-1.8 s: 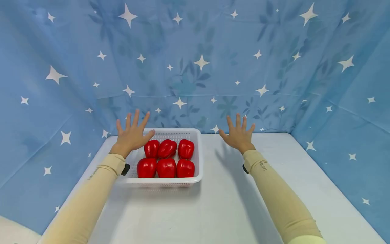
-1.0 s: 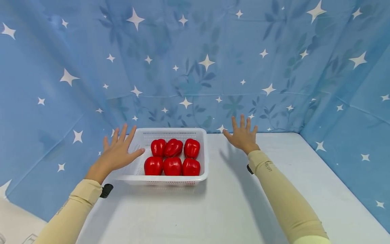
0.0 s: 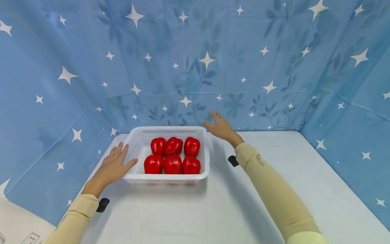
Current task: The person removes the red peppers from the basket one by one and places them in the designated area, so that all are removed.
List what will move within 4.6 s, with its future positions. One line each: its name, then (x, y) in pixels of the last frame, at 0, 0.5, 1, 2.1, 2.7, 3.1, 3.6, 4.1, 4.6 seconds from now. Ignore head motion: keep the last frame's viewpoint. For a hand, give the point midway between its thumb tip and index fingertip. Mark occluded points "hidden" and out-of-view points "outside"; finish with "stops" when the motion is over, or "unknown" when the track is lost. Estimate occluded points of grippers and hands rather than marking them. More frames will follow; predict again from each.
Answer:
red bell pepper: (192, 146) (192, 146) (192, 146) (190, 150) (188, 148) (186, 146) (188, 138) (195, 133) (207, 131)
right hand: (209, 117) (192, 122) (184, 126) (186, 143) (186, 144) (184, 141) (188, 132) (199, 126) (212, 125)

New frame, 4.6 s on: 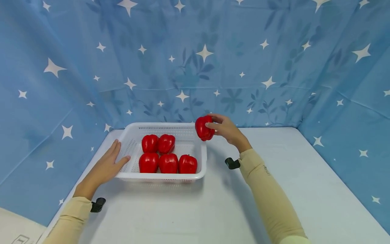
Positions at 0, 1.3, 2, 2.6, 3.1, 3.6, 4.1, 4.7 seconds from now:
red bell pepper: (205, 128) (216, 145) stops
right hand: (210, 122) (222, 138) (224, 140) (230, 132) (227, 127) (213, 131) (197, 140) (188, 156)

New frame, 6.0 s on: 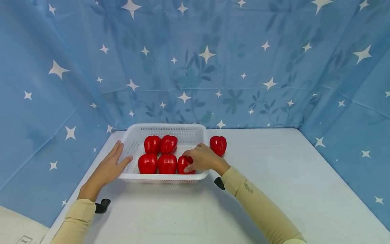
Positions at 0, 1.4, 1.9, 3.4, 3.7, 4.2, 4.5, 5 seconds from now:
red bell pepper: (186, 165) (187, 157) (196, 151) (223, 160) (224, 165) stops
right hand: (186, 165) (190, 153) (198, 147) (228, 155) (227, 161) (225, 166) (224, 165) (227, 160)

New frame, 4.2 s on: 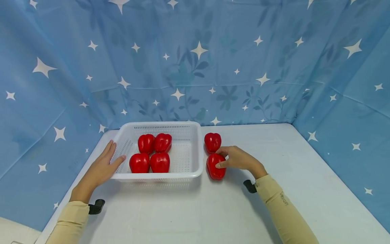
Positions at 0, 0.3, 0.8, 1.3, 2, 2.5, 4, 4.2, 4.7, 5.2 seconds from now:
right hand: (219, 163) (219, 162) (221, 157) (222, 145) (215, 131) (197, 122) (161, 118) (162, 122) (163, 129) (165, 136)

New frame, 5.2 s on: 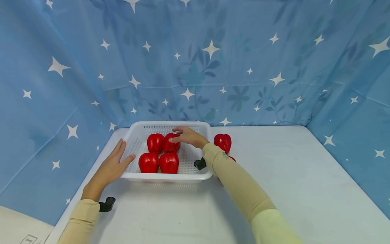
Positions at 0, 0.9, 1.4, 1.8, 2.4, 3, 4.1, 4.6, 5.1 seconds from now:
red bell pepper: (171, 142) (171, 142) (171, 143) (172, 142) (172, 139) (174, 130) (195, 128) (210, 129) (226, 129)
right hand: (174, 136) (174, 139) (174, 139) (175, 140) (174, 133) (177, 123) (198, 121) (215, 123) (232, 124)

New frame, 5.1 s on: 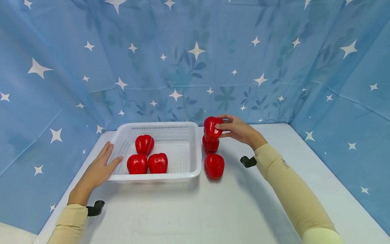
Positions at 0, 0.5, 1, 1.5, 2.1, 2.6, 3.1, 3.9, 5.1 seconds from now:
red bell pepper: (213, 129) (226, 132) (231, 135) (230, 141) (228, 144) stops
right hand: (219, 123) (232, 126) (237, 129) (236, 134) (234, 138) (235, 139) (234, 139) (243, 127) (221, 104)

